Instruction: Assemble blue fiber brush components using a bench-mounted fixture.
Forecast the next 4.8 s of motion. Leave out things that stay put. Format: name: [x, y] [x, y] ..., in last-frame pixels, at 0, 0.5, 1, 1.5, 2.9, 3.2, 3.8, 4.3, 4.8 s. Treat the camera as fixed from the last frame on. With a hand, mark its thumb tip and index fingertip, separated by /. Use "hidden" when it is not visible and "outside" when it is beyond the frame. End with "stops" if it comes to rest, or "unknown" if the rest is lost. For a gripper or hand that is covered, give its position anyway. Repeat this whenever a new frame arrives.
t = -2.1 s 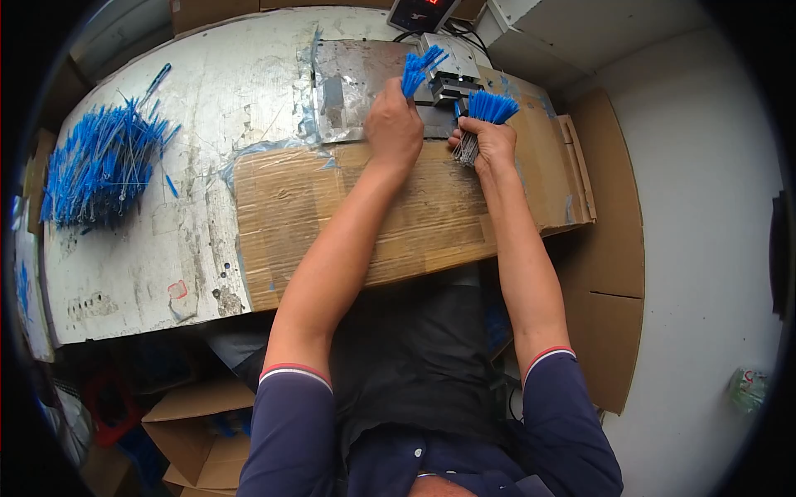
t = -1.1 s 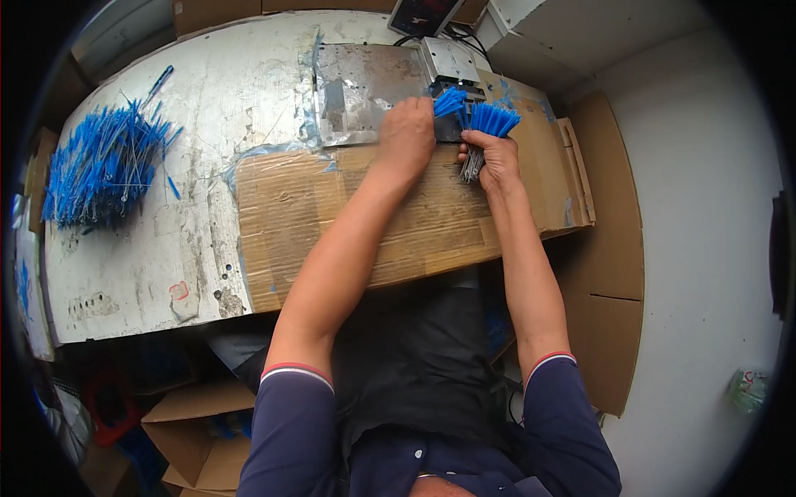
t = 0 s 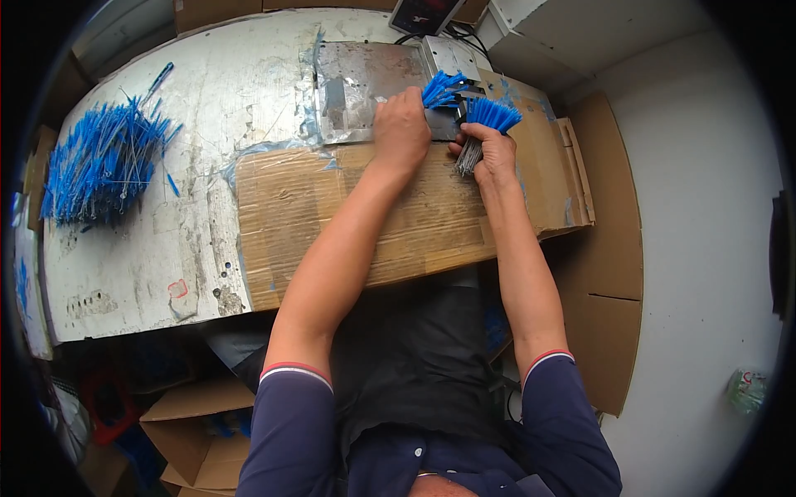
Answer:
small bunch of blue-tipped wire brushes: [438, 92] [441, 98] [427, 83] [442, 90] [393, 75] [396, 74] [382, 77] stops
large bunch of blue-tipped wire brushes: [484, 128] [485, 128] [483, 122] [481, 124] [468, 144] [462, 141] stops
left hand: [415, 108]/[418, 97] [419, 111]/[422, 102] [407, 102]/[406, 95] [417, 108]/[418, 96] [416, 92]/[418, 93] [418, 93]/[420, 90] [413, 95]/[410, 93] [403, 90]/[406, 82] [409, 89]/[410, 83]
right hand: [465, 124]/[470, 124] [463, 130]/[467, 132] [459, 126]/[462, 128] [459, 115]/[460, 118] [448, 135]/[447, 136] [440, 131]/[441, 133] [432, 132]/[435, 130] [439, 133]/[445, 133] [439, 132]/[441, 132]

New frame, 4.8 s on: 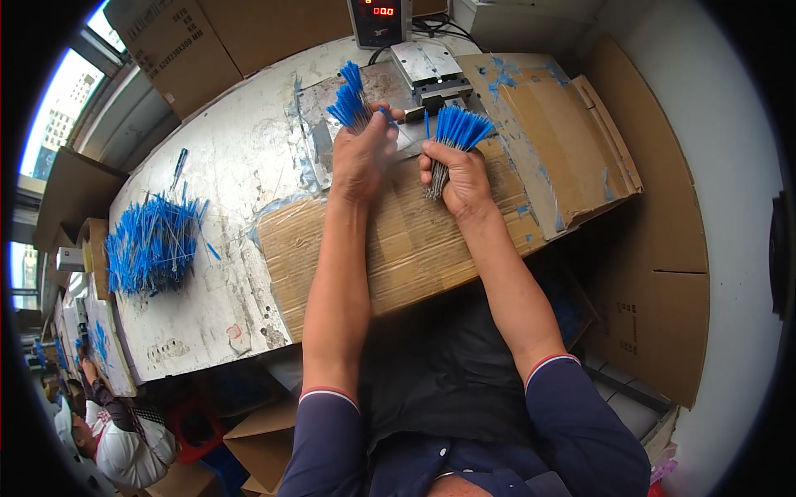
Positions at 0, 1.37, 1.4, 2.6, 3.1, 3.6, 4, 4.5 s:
small bunch of blue-tipped wire brushes: [350, 106] [393, 109] [396, 109] [424, 117] [391, 111] [362, 111] [400, 114] [369, 105]
large bunch of blue-tipped wire brushes: [454, 142] [460, 146] [460, 147] [490, 71] [479, 99] [482, 136] [463, 136] [474, 116]
left hand: [380, 113]/[383, 105] [407, 124]/[413, 118] [412, 126]/[418, 121] [423, 134]/[425, 131] [411, 122]/[412, 119] [394, 111]/[396, 117] [420, 118]/[421, 122] [385, 111]/[391, 113]
right hand: [427, 143]/[429, 142] [435, 139]/[439, 136] [434, 140]/[438, 136] [465, 71]/[470, 72] [451, 106]/[455, 100] [449, 138]/[453, 133] [437, 149]/[443, 140] [450, 130]/[457, 126]

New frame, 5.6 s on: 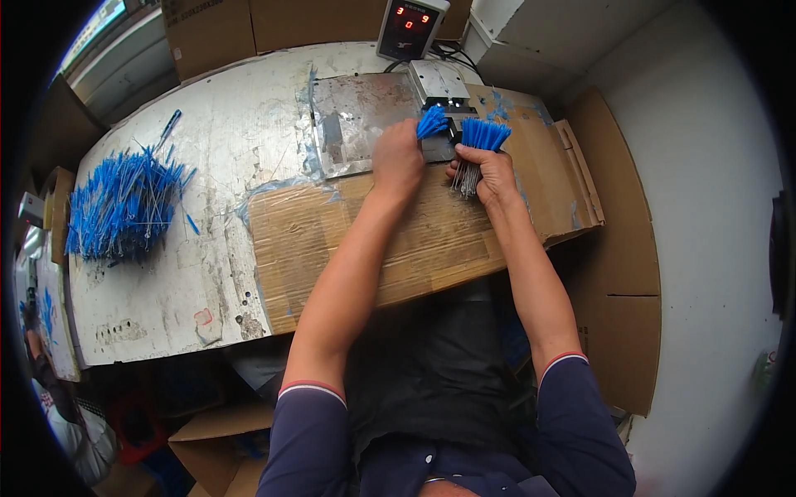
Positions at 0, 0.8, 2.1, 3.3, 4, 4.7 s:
small bunch of blue-tipped wire brushes: [429, 123] [418, 115] [405, 109] [429, 120] [415, 111] [429, 119]
left hand: [412, 137]/[415, 134] [409, 135]/[406, 124] [410, 124]/[406, 119] [411, 136]/[414, 127] [403, 131]/[400, 122] [409, 138]/[410, 128]

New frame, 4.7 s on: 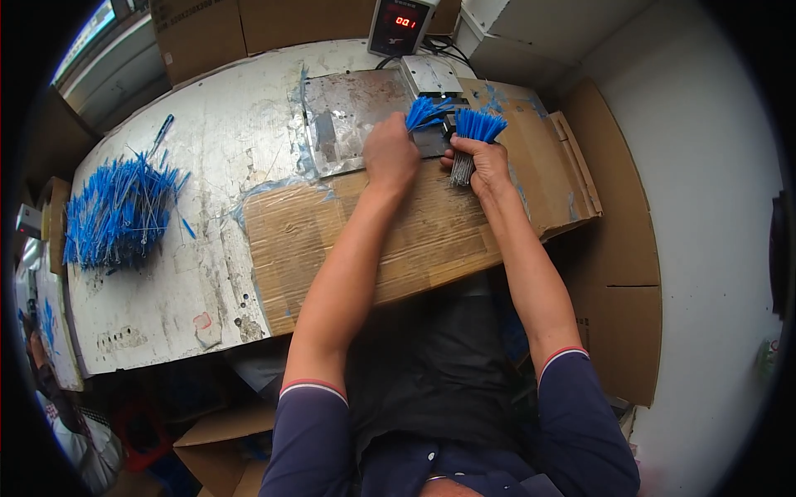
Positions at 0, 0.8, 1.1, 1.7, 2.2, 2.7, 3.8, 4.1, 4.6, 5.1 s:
small bunch of blue-tipped wire brushes: [422, 114] [418, 108] [409, 102] [396, 101] [396, 102] [418, 109] [407, 108] stops
left hand: [402, 134]/[403, 124] [403, 130]/[402, 123] [406, 121]/[400, 115] [403, 118]/[395, 113] [396, 119]/[389, 114] [403, 129]/[400, 118] [395, 128]/[393, 123] stops
right hand: [454, 137]/[456, 138] [460, 142]/[457, 145] [452, 146]/[453, 146] [447, 135]/[454, 136] [447, 133]/[452, 136] [456, 135]/[458, 137] [447, 140]/[450, 142] [448, 139]/[449, 143] [448, 136]/[448, 140] [436, 136]/[439, 137]

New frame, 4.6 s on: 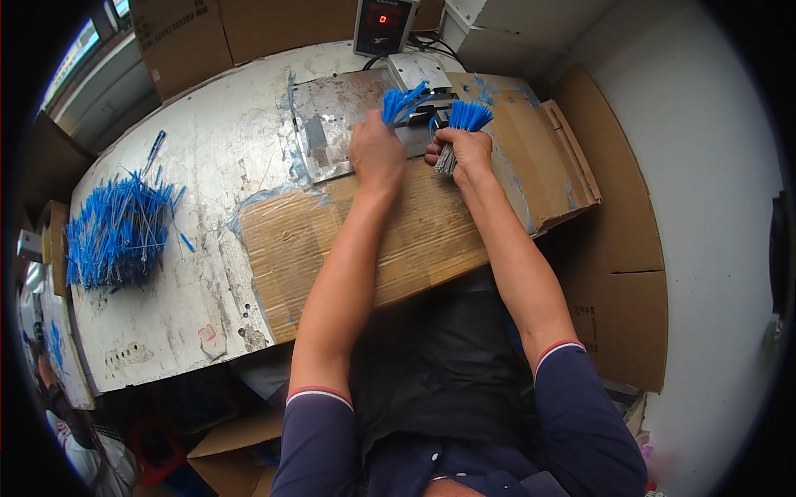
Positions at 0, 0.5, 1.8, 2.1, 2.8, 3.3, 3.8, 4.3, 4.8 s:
small bunch of blue-tipped wire brushes: [398, 106] [399, 105] [390, 108] [366, 106] [370, 112] [359, 146] [302, 193] [311, 197] [324, 226]
large bunch of blue-tipped wire brushes: [461, 129] [453, 132] [438, 144] [436, 147] [435, 151] [424, 179] [416, 201] [414, 204] [427, 192]
left hand: [384, 130]/[379, 117] [388, 132]/[383, 118] [402, 126]/[401, 117] [390, 120]/[389, 114] [395, 127]/[394, 125] [377, 162]/[378, 157] [336, 195]/[336, 187] [344, 196]/[341, 190] [355, 230]/[351, 225]
right hand: [439, 132]/[439, 136] [427, 133]/[430, 134] [408, 150]/[412, 149] [409, 151]/[414, 151] [408, 152]/[411, 151] [399, 194]/[404, 190] [393, 213]/[396, 210] [390, 219]/[394, 216] [400, 200]/[401, 193]

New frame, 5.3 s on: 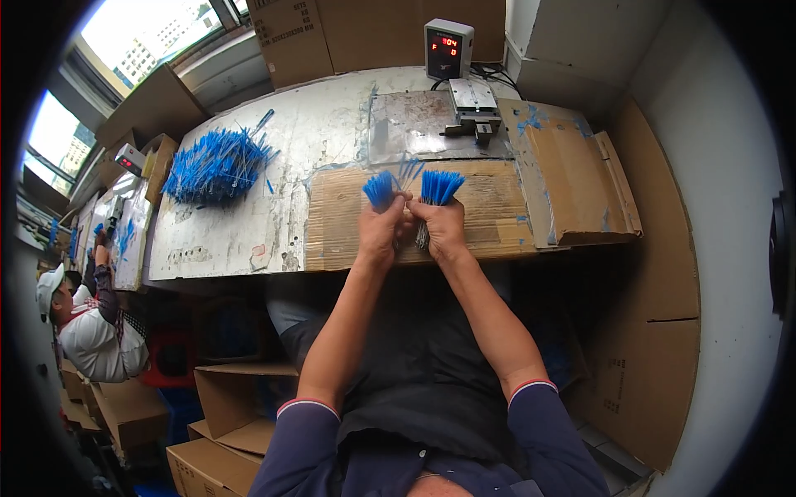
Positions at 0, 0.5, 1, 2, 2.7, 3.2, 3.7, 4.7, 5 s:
small bunch of blue-tipped wire brushes: [381, 191] [377, 190] [372, 190] [408, 208] [345, 184] [374, 200] [300, 290] [294, 177] [329, 174]
large bunch of blue-tipped wire brushes: [435, 199] [458, 183] [485, 167] [426, 160] [456, 165] [429, 168] [448, 166] [451, 169] [441, 169]
left hand: [402, 198]/[405, 197] [399, 195]/[399, 194] [399, 197]/[399, 194] [424, 221]/[428, 224] [365, 188]/[371, 185] [393, 207]/[396, 204] [318, 288]/[317, 284] [300, 180]/[302, 174] [340, 179]/[344, 176]
right hand: [410, 201]/[417, 197] [433, 180]/[439, 177] [463, 158]/[467, 159] [404, 169]/[406, 168] [433, 164]/[435, 165] [405, 171]/[408, 166] [423, 165]/[426, 165] [429, 169]/[432, 167] [421, 170]/[423, 169]

